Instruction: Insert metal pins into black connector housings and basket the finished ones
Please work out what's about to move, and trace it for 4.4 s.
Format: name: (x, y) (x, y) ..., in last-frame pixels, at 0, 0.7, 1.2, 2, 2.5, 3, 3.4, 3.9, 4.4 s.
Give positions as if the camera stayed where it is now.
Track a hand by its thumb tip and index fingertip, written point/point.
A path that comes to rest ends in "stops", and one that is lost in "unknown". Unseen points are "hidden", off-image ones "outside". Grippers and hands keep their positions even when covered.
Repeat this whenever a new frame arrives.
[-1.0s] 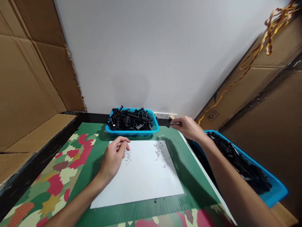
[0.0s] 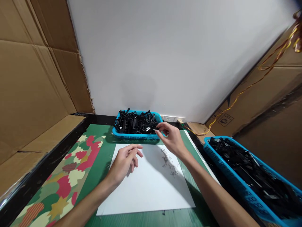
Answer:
black connector housing: hidden (152, 133) (134, 145) (142, 154) (144, 158) (141, 157) (140, 160) (150, 167) (152, 169)
thin metal pick tool: (158, 131) (158, 139) (156, 153) (164, 159) (163, 155) (166, 155) (165, 155) hidden hidden
left hand: (138, 147)/(142, 148) (140, 147)/(143, 142) (137, 143)/(139, 147) (148, 155)/(149, 157) (148, 156)/(148, 152) (147, 154)/(147, 149) (145, 151)/(148, 150) (154, 160)/(154, 155) (157, 163)/(154, 159)
right hand: (156, 130)/(156, 129) (157, 141)/(158, 140) (155, 153)/(151, 150) (163, 164)/(165, 166) (160, 159)/(159, 154) (157, 161)/(157, 160) (155, 160)/(155, 161) (156, 159)/(156, 157) (153, 161)/(154, 161)

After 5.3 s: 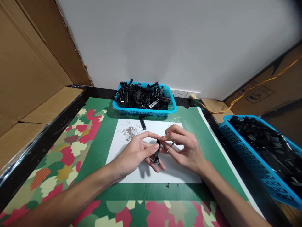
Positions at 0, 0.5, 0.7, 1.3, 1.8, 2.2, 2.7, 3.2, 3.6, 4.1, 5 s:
black connector housing: (157, 152) (155, 145) (155, 144) (152, 147) (151, 144) (153, 142) (155, 144) (150, 139) (155, 137) (157, 141) (159, 146)
thin metal pick tool: (171, 146) (173, 146) (176, 146) (173, 146) (173, 145) (174, 145) (175, 145) (178, 145) (175, 145) stops
left hand: (163, 143)/(163, 141) (159, 138)/(157, 134) (159, 138)/(156, 134) (161, 141)/(162, 135) (157, 139)/(158, 132) (155, 139)/(159, 130) (159, 139)/(163, 133) (158, 138)/(158, 130) (158, 140)/(159, 129) (163, 143)/(160, 131) (162, 146)/(161, 134)
right hand: (165, 142)/(161, 143) (165, 140)/(160, 135) (164, 137)/(161, 133) (160, 137)/(158, 138) (158, 135)/(157, 134) (159, 133)/(157, 135) (161, 135)/(161, 137) (163, 132)/(164, 136) (160, 133)/(162, 136) (162, 134)/(163, 135) (162, 135)/(157, 135)

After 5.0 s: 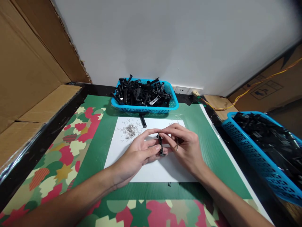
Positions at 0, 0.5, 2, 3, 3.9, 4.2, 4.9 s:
black connector housing: (160, 144) (150, 131) (159, 135) (156, 141) (147, 125) (127, 109) (129, 116)
thin metal pick tool: (177, 144) (174, 159) (142, 142) hidden (184, 119) (149, 128) (156, 125)
left hand: (164, 145)/(163, 132) (153, 132)/(150, 122) (152, 141)/(156, 136) (151, 145)/(155, 144) (146, 130)/(145, 126) (129, 111)/(125, 109) (135, 116)/(131, 113)
right hand: (163, 134)/(158, 133) (158, 146)/(159, 139) (179, 131)/(176, 127) (160, 133)/(163, 137) (176, 120)/(173, 121) (149, 129)/(146, 134) (147, 130)/(147, 133)

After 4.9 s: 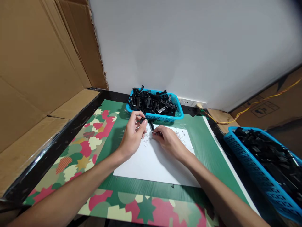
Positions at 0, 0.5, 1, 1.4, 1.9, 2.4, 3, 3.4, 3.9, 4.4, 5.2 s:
black connector housing: (143, 120) (160, 129) (158, 126) (160, 131) (164, 141) (163, 142) (163, 143) (163, 144) (163, 143) (163, 144) (166, 140)
thin metal pick tool: (165, 130) (172, 129) (169, 131) (172, 136) (173, 136) (171, 137) (174, 133) (173, 129) (170, 130) (170, 132) (186, 119)
left hand: (148, 120)/(144, 118) (162, 136)/(163, 138) (162, 134)/(163, 136) (162, 139)/(164, 142) (165, 146)/(169, 147) (166, 146)/(159, 146) (165, 150)/(162, 135) (166, 151)/(163, 139) (165, 150)/(163, 140) (164, 150)/(164, 142) (166, 145)/(166, 137)
right hand: (155, 135)/(154, 137) (167, 129)/(168, 131) (164, 133)/(165, 135) (166, 136)/(165, 140) (169, 136)/(168, 139) (168, 138)/(166, 140) (172, 134)/(168, 136) (173, 129)/(171, 133) (170, 131)/(167, 136) (170, 132)/(167, 138) (182, 126)/(177, 127)

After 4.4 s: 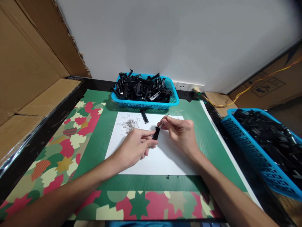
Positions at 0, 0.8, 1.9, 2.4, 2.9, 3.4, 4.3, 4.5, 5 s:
black connector housing: hidden hidden hidden (170, 93) (169, 90) (145, 118) (150, 123) (151, 123) (148, 125)
thin metal pick tool: (163, 121) (180, 105) hidden hidden hidden hidden hidden hidden hidden
left hand: (157, 141)/(158, 132) (159, 136)/(159, 127) (124, 107)/(127, 104) (122, 106)/(126, 105) (128, 110)/(132, 110) (149, 117)/(154, 120) (149, 120)/(157, 126) (152, 124)/(157, 127) (149, 124)/(147, 134)
right hand: (163, 121)/(161, 127) (177, 113)/(170, 115) outside (168, 95)/(167, 88) (174, 86)/(170, 88) (153, 135)/(144, 131) (171, 135)/(171, 139) stops

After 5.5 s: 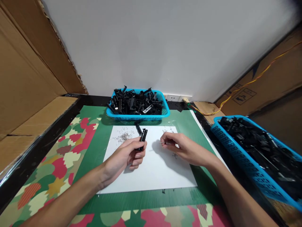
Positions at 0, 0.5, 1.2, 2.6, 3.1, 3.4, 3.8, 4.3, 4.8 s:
left hand: (146, 142)/(144, 149) (150, 141)/(151, 147) (150, 147)/(149, 154) (148, 144)/(157, 141) (148, 144)/(156, 141) (148, 145)/(156, 141) (149, 145)/(157, 143) (150, 147)/(158, 147) (148, 145)/(157, 152)
right hand: (163, 144)/(165, 148) (152, 142)/(153, 145) (150, 152)/(151, 152) (157, 148)/(154, 149) (157, 148)/(152, 151) (152, 151)/(150, 152) (153, 150)/(152, 152) (153, 153)/(148, 154) (157, 152)/(150, 145)

